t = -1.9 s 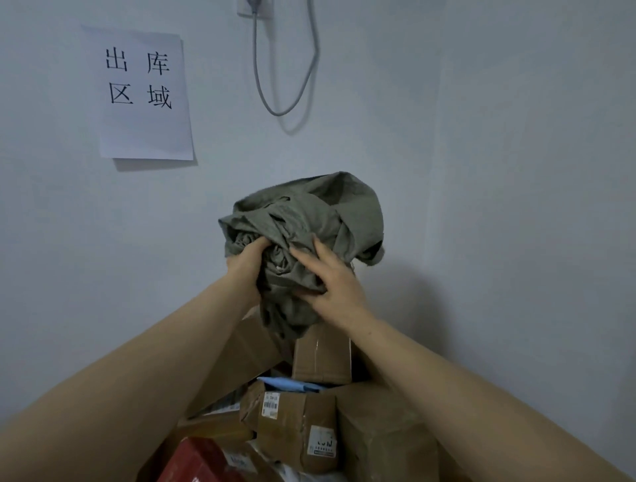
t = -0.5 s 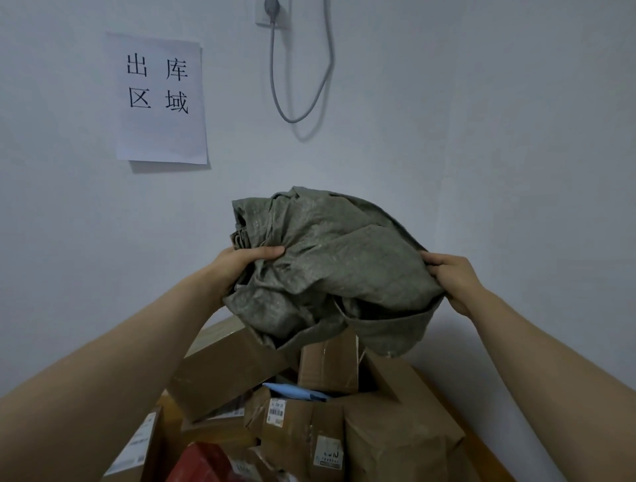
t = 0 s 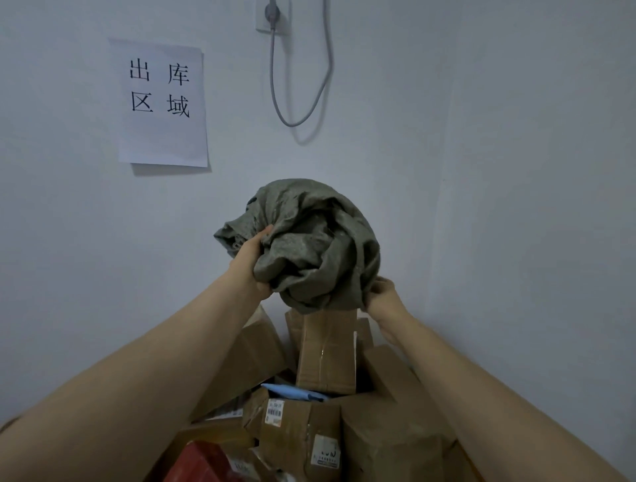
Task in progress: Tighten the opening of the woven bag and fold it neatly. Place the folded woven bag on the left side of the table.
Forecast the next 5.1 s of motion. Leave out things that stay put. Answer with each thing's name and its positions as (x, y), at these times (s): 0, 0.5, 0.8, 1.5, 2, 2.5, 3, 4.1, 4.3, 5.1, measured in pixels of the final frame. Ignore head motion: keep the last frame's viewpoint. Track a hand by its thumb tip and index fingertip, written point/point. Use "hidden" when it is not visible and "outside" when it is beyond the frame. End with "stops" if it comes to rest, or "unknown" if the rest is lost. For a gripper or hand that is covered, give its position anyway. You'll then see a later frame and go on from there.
gray-green woven bag: (308, 244) (293, 246) (274, 252) (0, 335) outside outside outside (21, 411) (28, 415) (13, 409)
left hand: (277, 227)/(288, 235) (268, 235)/(287, 243) (245, 238)/(251, 269) outside outside outside outside (22, 435)/(42, 384) (26, 435)/(42, 392) (29, 424)/(38, 380)
right hand: (361, 296)/(356, 286) (310, 302)/(306, 299) (300, 281)/(280, 273) (132, 314)/(132, 311) outside outside outside/(2, 392) (19, 444)/(41, 411) (28, 445)/(43, 415) (18, 442)/(40, 413)

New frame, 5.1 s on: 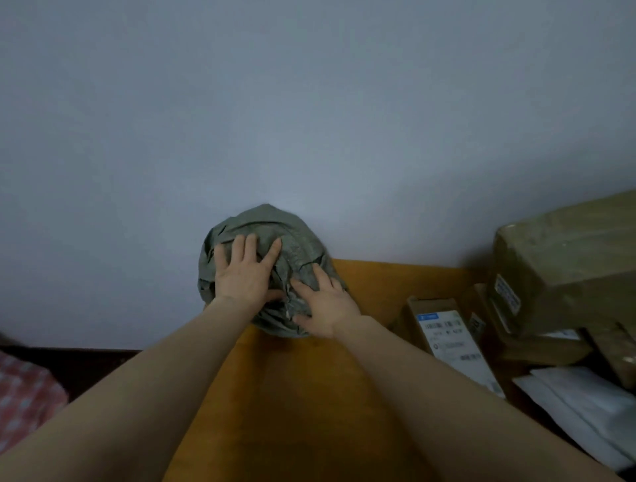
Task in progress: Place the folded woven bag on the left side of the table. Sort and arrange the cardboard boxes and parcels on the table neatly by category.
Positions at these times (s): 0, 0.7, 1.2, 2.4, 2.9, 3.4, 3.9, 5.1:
large tape-covered cardboard box: (566, 263) (566, 263) (566, 263) (523, 230) (394, 243) (376, 222) stops
medium cardboard box with side label: outside outside outside hidden hidden (614, 326) (583, 362) (583, 362)
left hand: (288, 289)/(278, 232) (505, 346)/(484, 269) outside (617, 254)/(590, 183) (612, 254)/(539, 206) outside/(606, 317) outside outside
right hand: (291, 313)/(292, 274) (528, 349)/(522, 296) outside outside outside outside outside outside

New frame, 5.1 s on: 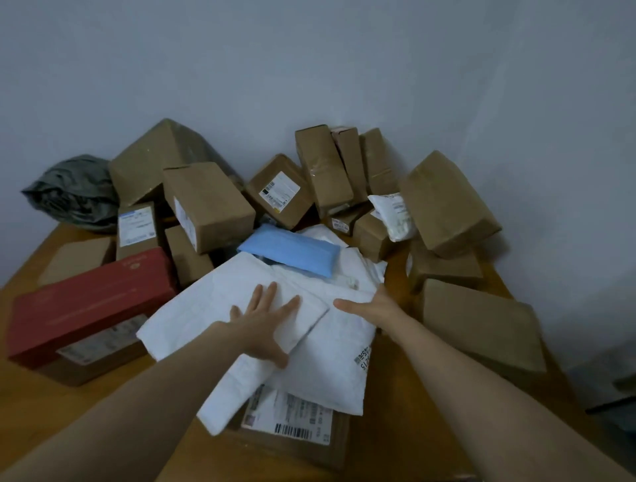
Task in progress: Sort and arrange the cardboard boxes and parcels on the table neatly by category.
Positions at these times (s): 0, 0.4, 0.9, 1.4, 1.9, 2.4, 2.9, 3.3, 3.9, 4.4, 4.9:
blue padded mailer: (291, 249) (291, 249) (291, 249) (297, 251) (302, 268) stops
long taped box with red-cornered label and end sticker: (323, 169) (323, 169) (323, 169) (323, 169) (323, 169) (323, 167) (332, 172) (327, 194) (320, 203) stops
flat box with red-printed tape: (350, 164) (350, 164) (350, 164) (350, 164) (350, 164) (348, 153) (404, 175) (410, 175) (411, 178) (347, 158) (319, 166)
small brown box with QR-code label: (378, 162) (378, 162) (378, 162) (378, 162) (378, 162) (378, 162) (378, 162) (378, 162) (378, 162) (378, 162) (430, 181)
long brown box with blue-cornered label: (449, 204) (449, 204) (449, 204) (449, 204) (449, 204) (449, 204) (449, 204) (449, 204) (449, 204) (490, 223) (481, 230)
large white padded mailer: (224, 323) (193, 328) (124, 373) (124, 373) (124, 373) hidden hidden hidden hidden hidden hidden
white padded mailer with black print: (333, 348) (240, 359) (211, 325) (211, 325) hidden hidden hidden hidden hidden hidden hidden
glossy white bubble mailer: (250, 257) (250, 257) (322, 327) (336, 328) stops
slim plain brown box: hidden hidden (247, 297) (257, 278) (257, 278) hidden hidden hidden hidden hidden hidden
left hand: (288, 363)/(296, 292) (289, 339)/(255, 278) (285, 313)/(271, 283) (312, 288)/(300, 259) (289, 215)/(280, 223) (348, 184)/(327, 155) (365, 184)/(343, 156) (353, 214)/(337, 185) (426, 206)/(403, 166) (399, 184)/(403, 169) (453, 213)/(442, 181)
right hand: (329, 301)/(374, 283) (268, 305)/(269, 317) (301, 316)/(298, 310) (328, 257)/(325, 244) (329, 183)/(335, 174) (347, 145)/(347, 127) (392, 188)/(393, 180) (360, 215)/(356, 220) (438, 162)/(436, 173) (453, 182)/(463, 173) (455, 194)/(449, 190)

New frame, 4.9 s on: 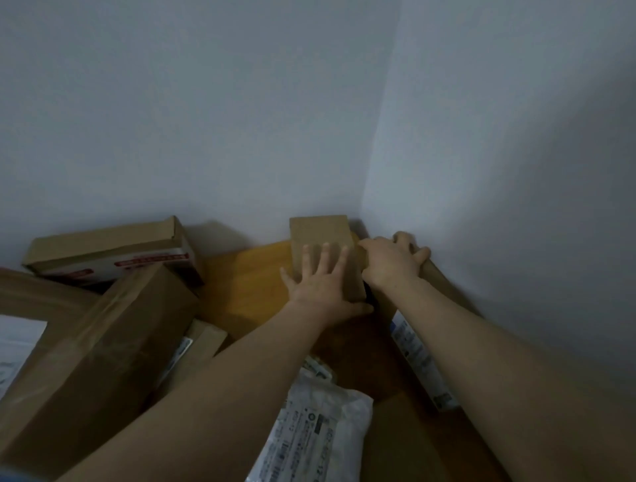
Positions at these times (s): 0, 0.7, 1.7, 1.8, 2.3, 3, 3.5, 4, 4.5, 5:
small brown box with QR-code label: (324, 253) (273, 253) (269, 258) (271, 262) (254, 275) (255, 287) stops
long brown box with blue-cornered label: (422, 323) (370, 300) (359, 289) stops
wide cardboard box with handwritten number on label: (402, 442) (402, 442) (402, 442) (402, 442) (402, 442) (402, 442) (402, 442) (402, 442) (402, 442) outside
small brown box with red-cornered label: hidden hidden hidden hidden hidden (377, 479) (409, 442) (425, 453) outside (462, 449)
small white labeled mailer: (313, 432) (313, 432) (313, 432) (313, 432) (313, 432) (286, 456) (267, 481) outside stops
left hand: (373, 307)/(346, 242) (305, 291)/(247, 244) (268, 242)/(268, 264) (258, 249)/(270, 265) (268, 277)/(274, 274) (323, 464)/(298, 341) (323, 456)/(315, 348) (423, 475)/(392, 385) outside/(407, 468) outside
right hand: (371, 267)/(361, 254) (323, 292)/(346, 224) (340, 267)/(330, 255) (309, 253)/(302, 242) (298, 297)/(279, 284) outside/(365, 389) (433, 453)/(434, 416) (480, 457)/(454, 429) (529, 471)/(505, 456) outside

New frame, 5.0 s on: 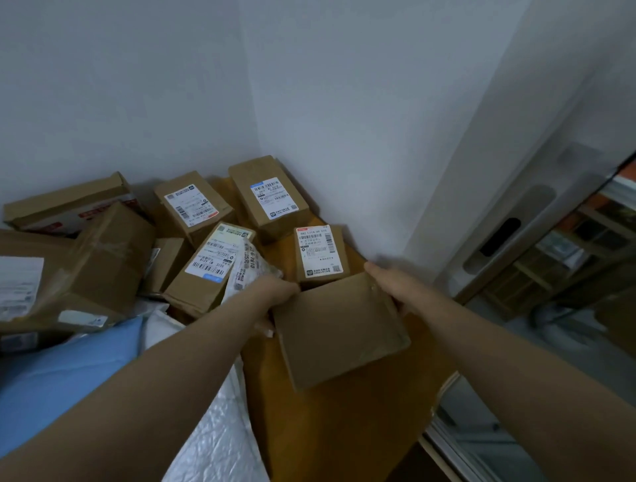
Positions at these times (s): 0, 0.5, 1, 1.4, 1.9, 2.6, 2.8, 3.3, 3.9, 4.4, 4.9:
long taped box with red-cornered label and end sticker: (99, 268) (99, 268) (99, 268) (99, 268) (99, 268) (99, 268) (99, 268) (115, 260) (137, 241) (144, 239) (165, 209)
small brown box with QR-code label: (194, 207) (194, 207) (194, 207) (194, 207) (194, 207) (194, 207) (194, 207) (194, 207) (194, 207) (194, 207) (213, 192)
wide cardboard box with handwritten number on label: (340, 328) (351, 316) (374, 333) (388, 297) (383, 276) (383, 276) (383, 276) (383, 276) (383, 276) (383, 276) hidden
narrow box with green-and-blue label: (211, 266) (211, 266) (211, 266) (211, 266) (228, 263) (295, 246) (303, 245) (313, 241) stops
small white labeled mailer: (248, 278) (248, 278) (248, 278) (250, 286) (274, 300) (291, 365) (291, 365) (291, 365) (291, 365) (291, 365) hidden
left hand: (301, 291)/(275, 285) (289, 328)/(287, 295) (302, 298)/(305, 278) (268, 282)/(208, 243) (238, 274)/(203, 236) (274, 268)/(277, 258) (237, 272)/(238, 256) (88, 262)/(27, 285) (93, 258)/(96, 259) (125, 233)/(149, 248) (162, 206)/(149, 215)
right hand: (365, 260)/(372, 274) (416, 332)/(394, 294) (343, 382)/(329, 294) (312, 252)/(337, 218) (266, 277)/(276, 227) (284, 265)/(292, 242) (284, 277)/(282, 247) (156, 280)/(160, 266) (106, 248)/(155, 246) (172, 237)/(169, 236) (208, 229)/(208, 195)

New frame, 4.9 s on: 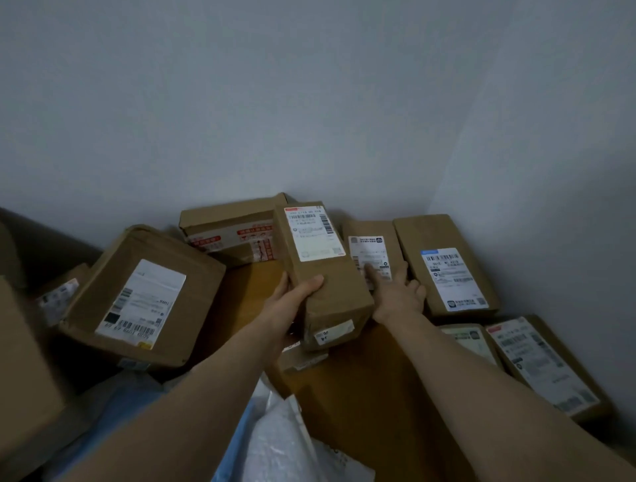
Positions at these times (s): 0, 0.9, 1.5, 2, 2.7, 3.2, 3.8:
long taped box with red-cornered label and end sticker: (321, 273) (332, 292) (329, 291) (325, 274) stops
flat box with red-printed tape: (234, 231) (234, 231) (234, 231) (234, 231) (234, 241) (237, 244) (265, 283)
tiny cardboard box with barcode sticker: (301, 356) (300, 342) (280, 289) (274, 281) (264, 280) (189, 292) (159, 282)
left hand: (326, 279)/(299, 269) (324, 372)/(289, 286) (312, 341)/(284, 262) (302, 309)/(288, 253) (294, 307)/(271, 266) (236, 319)/(190, 273) (206, 300)/(155, 265)
right hand: (354, 305)/(366, 260) (318, 321)/(337, 270) (306, 305)/(324, 247) (292, 260)/(308, 208) (273, 253)/(284, 218) (251, 271)/(258, 220) (253, 340)/(254, 329)

